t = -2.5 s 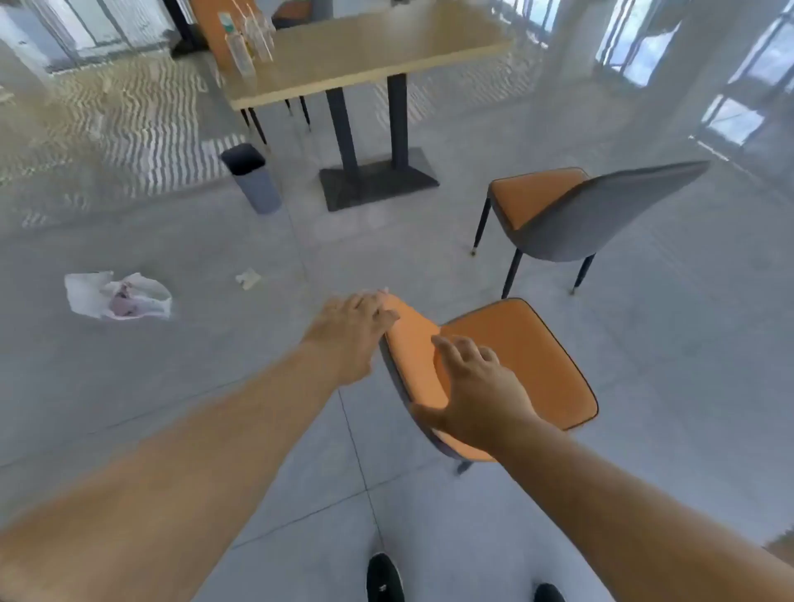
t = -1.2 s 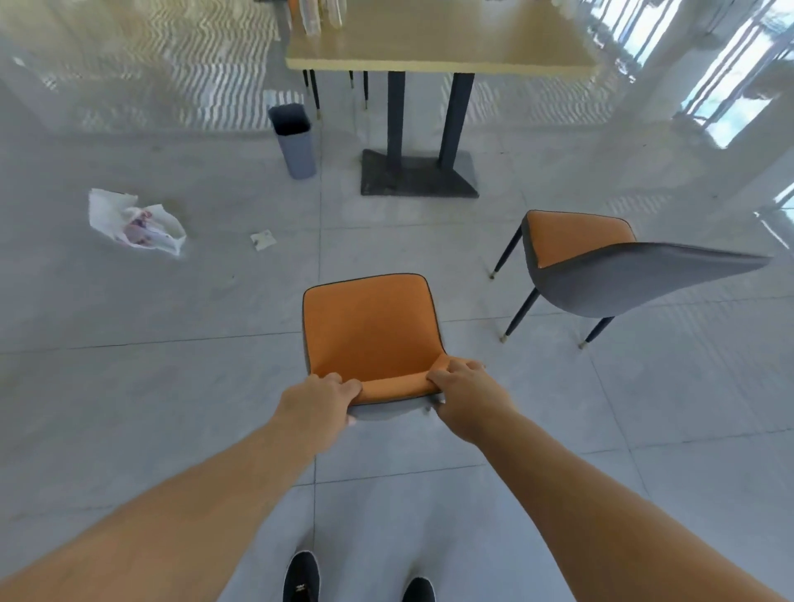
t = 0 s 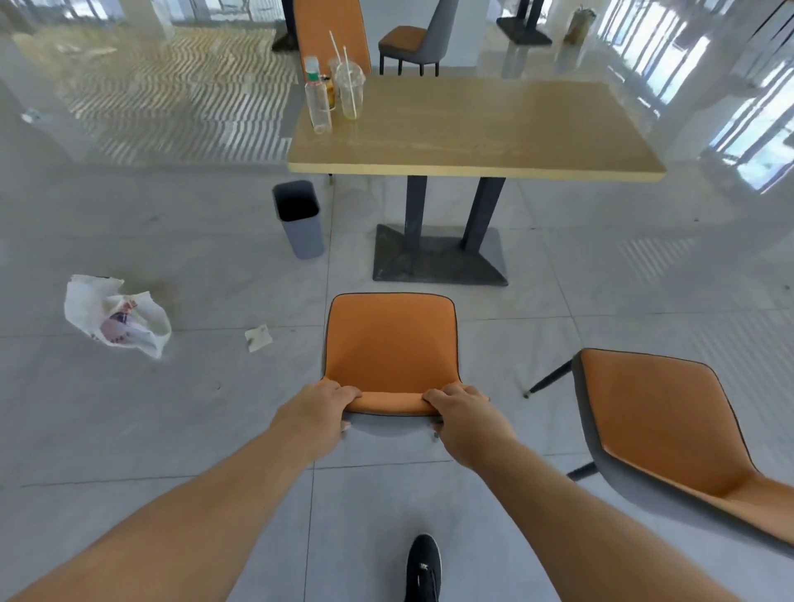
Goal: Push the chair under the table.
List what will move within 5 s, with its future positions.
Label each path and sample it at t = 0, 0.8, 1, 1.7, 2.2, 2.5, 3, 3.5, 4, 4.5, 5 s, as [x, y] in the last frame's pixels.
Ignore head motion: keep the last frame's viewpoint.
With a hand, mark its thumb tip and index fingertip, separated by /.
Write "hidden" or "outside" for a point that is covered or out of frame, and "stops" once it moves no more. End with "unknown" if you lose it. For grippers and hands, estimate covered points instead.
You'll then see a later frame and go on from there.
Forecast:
orange chair with grey back: [391, 356] [393, 253] [392, 248] [392, 260] stops
orange chair with grey back: [670, 441] [670, 441] [670, 441] [670, 441] [670, 441] [670, 441] [664, 438] [664, 416] [610, 324] [586, 251] [579, 235]
left hand: [346, 418]/[359, 391] [365, 248]/[372, 235] [364, 240]/[371, 227] [648, 303]/[641, 258] outside outside outside outside [706, 360]/[687, 348] [632, 264]/[612, 249] [552, 244]/[538, 228]
right hand: [435, 414]/[426, 397] [428, 244]/[422, 236] [423, 235]/[419, 227] [689, 328]/[730, 293] outside outside outside outside [755, 363]/[738, 347] [675, 261]/[668, 254] [622, 253]/[615, 246]

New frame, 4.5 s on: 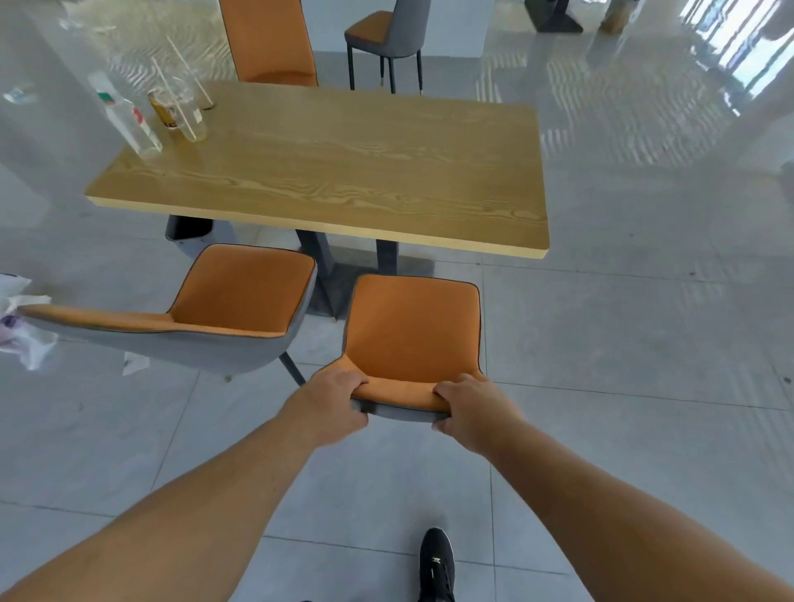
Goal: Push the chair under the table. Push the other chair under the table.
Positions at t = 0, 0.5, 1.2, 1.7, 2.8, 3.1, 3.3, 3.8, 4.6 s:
orange chair with grey back: [221, 313] [221, 313] [201, 301] [199, 288] stops
orange chair with grey back: [412, 345] [397, 326] [357, 327] [367, 320] stops
left hand: [367, 413]/[367, 379] [278, 363]/[281, 333] [163, 345]/[166, 342] [212, 326]/[219, 301] outside outside outside outside outside
right hand: [430, 418]/[437, 400] [372, 389]/[376, 372] [295, 362]/[294, 365] [241, 342]/[274, 325] outside outside outside outside outside

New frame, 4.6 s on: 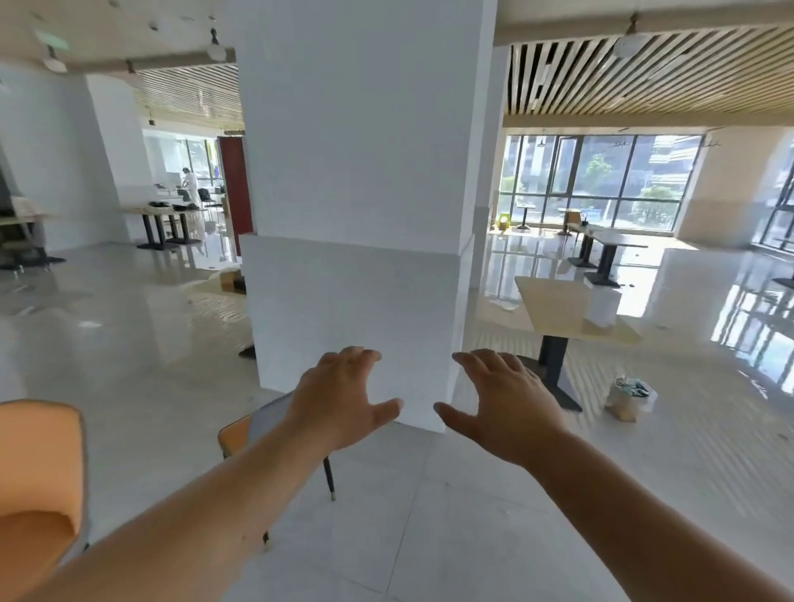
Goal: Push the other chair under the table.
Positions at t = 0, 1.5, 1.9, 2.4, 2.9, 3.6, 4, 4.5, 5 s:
orange chair with grey back: [258, 428] [258, 428] [263, 439] [209, 541] outside outside outside outside outside
left hand: [401, 398]/[377, 350] [299, 401]/[278, 398] [281, 409]/[276, 408] [285, 455]/[283, 459] [261, 537]/[246, 552] outside outside outside [79, 362]/[41, 373]
right hand: [435, 403]/[455, 350] [321, 386]/[302, 384] [308, 391]/[292, 394] [259, 423]/[259, 436] [217, 501]/[220, 526] outside outside outside [92, 351]/[71, 345]

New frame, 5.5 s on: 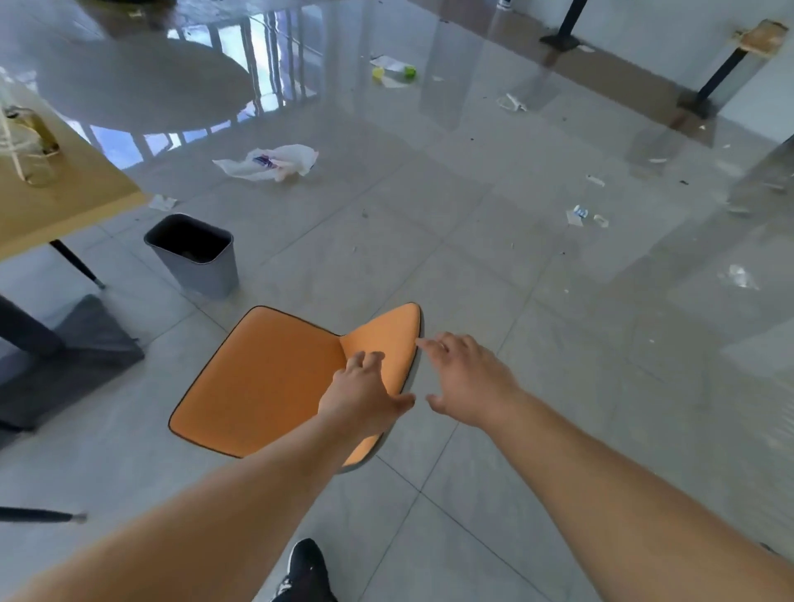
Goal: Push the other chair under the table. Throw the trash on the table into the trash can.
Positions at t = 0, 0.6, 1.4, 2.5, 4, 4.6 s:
orange chair with grey back: [298, 382] [295, 385] [81, 371] [53, 364] hidden hidden
left hand: [414, 394]/[380, 348] [381, 419]/[363, 380] outside outside outside outside
right hand: [425, 393]/[425, 334] [390, 361]/[370, 364] [56, 385]/[32, 390] outside outside outside

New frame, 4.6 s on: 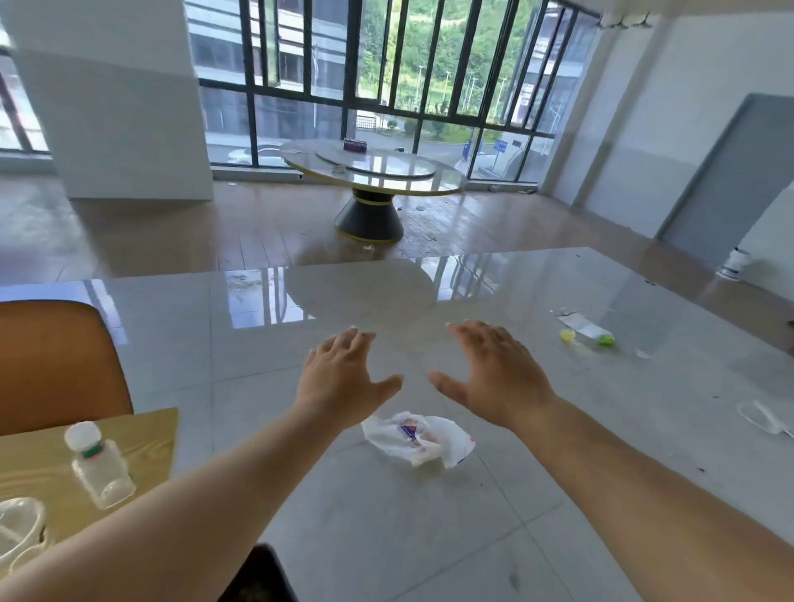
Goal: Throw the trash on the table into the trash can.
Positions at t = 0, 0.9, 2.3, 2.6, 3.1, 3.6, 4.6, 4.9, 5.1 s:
small clear plastic cup with straw: [27, 561] hidden [187, 582] [199, 589] [197, 577] hidden hidden hidden hidden
gold drink can: [79, 566] [79, 566] [79, 566] [79, 566] [75, 573] [212, 587] [224, 587] stops
tall clear plastic cup with dome lid and straw: [15, 528] [15, 528] [15, 528] [15, 528] [15, 528] [15, 528] [121, 580] [209, 568] [204, 586]
left hand: [401, 375]/[371, 330] [72, 506]/outside outside outside outside outside outside outside outside
right hand: [432, 371]/[454, 326] [118, 481]/[71, 453] [219, 581]/[154, 589] [217, 597]/[165, 595] [85, 588]/[37, 556] [224, 593]/[168, 592] [148, 586]/[85, 569] [234, 569]/[170, 570] [233, 577]/[176, 578]

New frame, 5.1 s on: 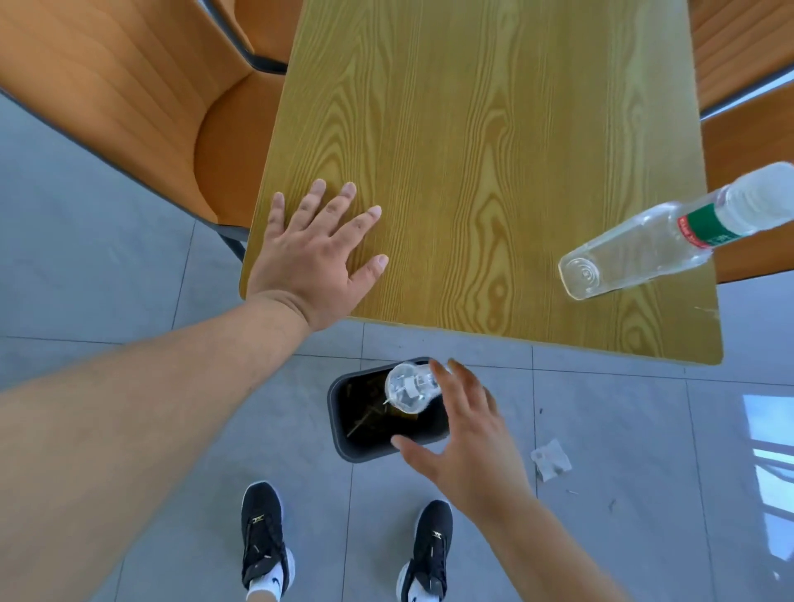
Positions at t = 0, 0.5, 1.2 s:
clear plastic bottle with green label: [670, 240] [667, 239] [399, 417]
right hand: [396, 438]/[430, 358] [634, 235]/[729, 207] [388, 453]/[409, 383]

